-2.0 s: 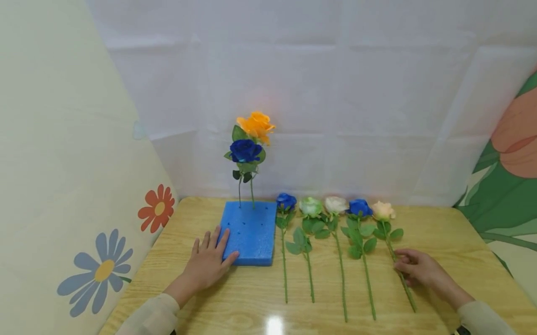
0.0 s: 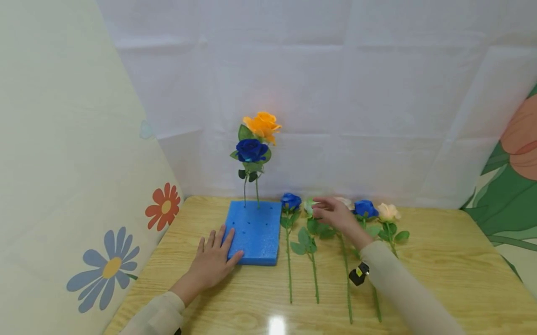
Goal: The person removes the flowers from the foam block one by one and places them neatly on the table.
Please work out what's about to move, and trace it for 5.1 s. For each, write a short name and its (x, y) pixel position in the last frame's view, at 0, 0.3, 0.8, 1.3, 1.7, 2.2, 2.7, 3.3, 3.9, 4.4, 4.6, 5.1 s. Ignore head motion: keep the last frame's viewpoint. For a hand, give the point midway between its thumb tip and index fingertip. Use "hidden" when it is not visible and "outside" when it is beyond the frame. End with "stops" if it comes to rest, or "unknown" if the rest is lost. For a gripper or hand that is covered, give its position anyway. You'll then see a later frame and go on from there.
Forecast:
dark blue rose: (252, 151) (252, 151) (252, 151) (252, 151) (252, 151) (252, 151) (252, 151) (254, 158) (250, 141) (259, 143) (268, 144) (277, 144)
right hand: (295, 204) (285, 201) (269, 199) (255, 195) (242, 194) (233, 191) (227, 191) (227, 192) (229, 187) (242, 191) (247, 193) (261, 200)

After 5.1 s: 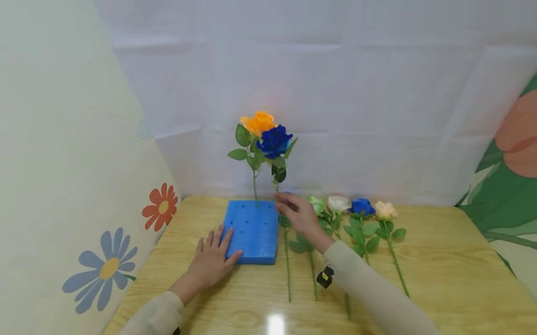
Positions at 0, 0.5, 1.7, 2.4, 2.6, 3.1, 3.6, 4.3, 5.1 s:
dark blue rose: (274, 143) (292, 144) (337, 154) (363, 163) (372, 164) (392, 171) (405, 178) (415, 190) (412, 197)
right hand: (259, 200) (274, 206) (318, 218) (345, 226) (352, 227) (373, 233) (388, 238) (399, 245) (398, 247)

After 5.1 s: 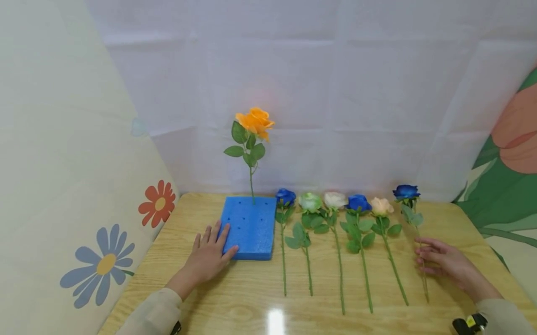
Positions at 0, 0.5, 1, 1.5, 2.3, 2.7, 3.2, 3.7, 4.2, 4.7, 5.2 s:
dark blue rose: (407, 194) (405, 197) (403, 201) stops
right hand: (393, 244) (393, 245) (400, 245) (402, 241) (361, 214) (342, 209) (325, 205) (307, 199) (287, 193) (271, 188) (256, 186)

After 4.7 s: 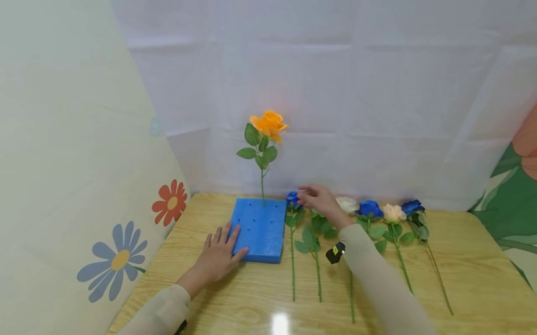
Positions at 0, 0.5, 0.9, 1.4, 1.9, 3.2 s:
orange rose: (269, 126) (269, 126) (269, 126) (269, 126) (269, 125) (282, 108)
right hand: (281, 191) (267, 189) (259, 186) (251, 186) (243, 185) (249, 175)

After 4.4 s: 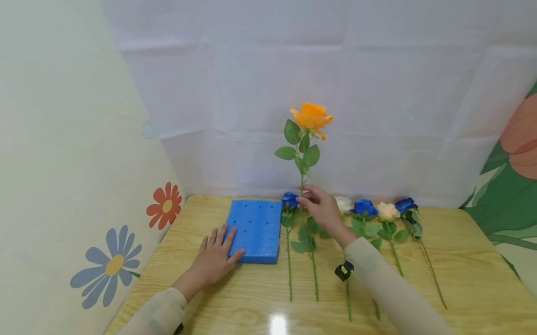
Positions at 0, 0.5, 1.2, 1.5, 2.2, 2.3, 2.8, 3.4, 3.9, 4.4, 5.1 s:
orange rose: (311, 119) (333, 126) (364, 135) (374, 141) (402, 153) (406, 154) (422, 161) (435, 170) (434, 178) (431, 187) (429, 200)
right hand: (280, 192) (299, 200) (326, 212) (343, 220) (376, 229) (380, 230) (407, 234) (429, 237) (438, 241) (432, 242) (432, 252)

